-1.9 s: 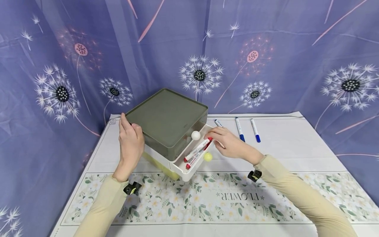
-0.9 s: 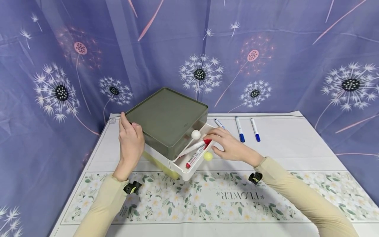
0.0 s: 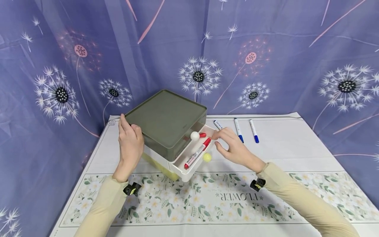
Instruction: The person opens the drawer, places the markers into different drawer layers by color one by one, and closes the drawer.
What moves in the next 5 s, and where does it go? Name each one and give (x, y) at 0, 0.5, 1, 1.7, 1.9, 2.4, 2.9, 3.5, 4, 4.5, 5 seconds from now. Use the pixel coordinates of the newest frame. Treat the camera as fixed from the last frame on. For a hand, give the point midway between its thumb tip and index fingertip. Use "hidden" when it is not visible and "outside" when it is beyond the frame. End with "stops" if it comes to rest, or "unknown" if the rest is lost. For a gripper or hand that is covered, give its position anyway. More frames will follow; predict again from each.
right hand: (216, 142) (212, 151) (207, 158) (208, 160) (208, 159) (206, 158) (205, 157) (204, 157) (202, 156) stops

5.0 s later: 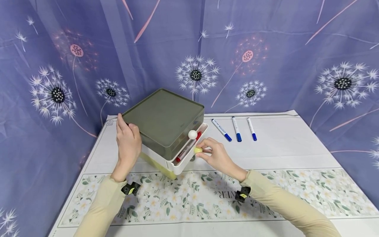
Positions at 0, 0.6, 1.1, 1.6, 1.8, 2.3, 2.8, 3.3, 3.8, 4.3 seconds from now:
yellow-green drawer with gray knob: (169, 173) (169, 173) (169, 173) (169, 173) (169, 173) (169, 173) (169, 173) (178, 162) stops
right hand: (198, 153) (196, 152) (194, 151) (193, 150) (192, 150) (192, 149) (192, 153) stops

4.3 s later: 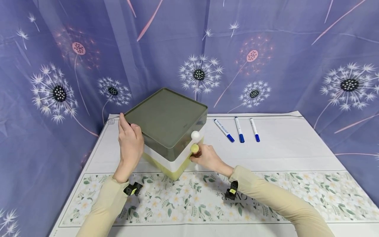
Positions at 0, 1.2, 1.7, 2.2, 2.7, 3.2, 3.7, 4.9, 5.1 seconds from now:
yellow-green drawer with gray knob: (183, 165) (188, 163) (190, 163) (191, 162) (191, 162) stops
right hand: (194, 156) (198, 160) (201, 162) (201, 162) (203, 163) (205, 165) (205, 166) (214, 157) (217, 154)

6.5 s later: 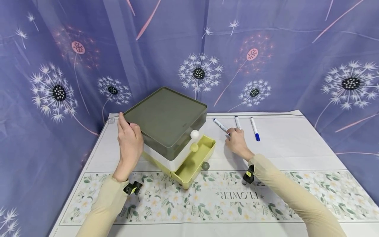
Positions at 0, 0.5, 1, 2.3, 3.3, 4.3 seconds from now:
blue-capped white marker: (223, 129) (225, 128) (225, 128) (221, 134) (224, 136) (221, 140)
right hand: (231, 136) (232, 136) (232, 137) (232, 145) (235, 147) (232, 146)

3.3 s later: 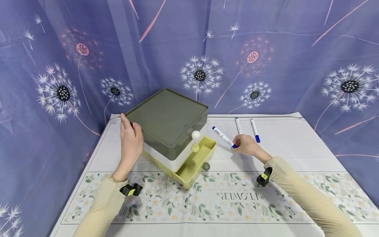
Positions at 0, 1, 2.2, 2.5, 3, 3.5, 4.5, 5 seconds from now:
blue-capped white marker: (224, 137) (222, 141) (207, 150) (202, 154) (195, 164) (195, 170) stops
right hand: (236, 148) (233, 147) (219, 141) (214, 144) (208, 151) (203, 159) (206, 155) (216, 146)

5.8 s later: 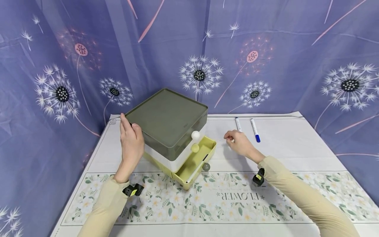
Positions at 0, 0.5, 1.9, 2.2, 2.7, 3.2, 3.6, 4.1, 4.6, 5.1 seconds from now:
blue-capped white marker: (239, 126) (239, 126) (239, 128) (239, 129) (237, 129) (232, 131) (230, 131) (230, 131) (227, 132) (225, 133)
right hand: (228, 139) (235, 137) (247, 140) (247, 141) (245, 140) (243, 140) (242, 140) (240, 139) (237, 139) (236, 139)

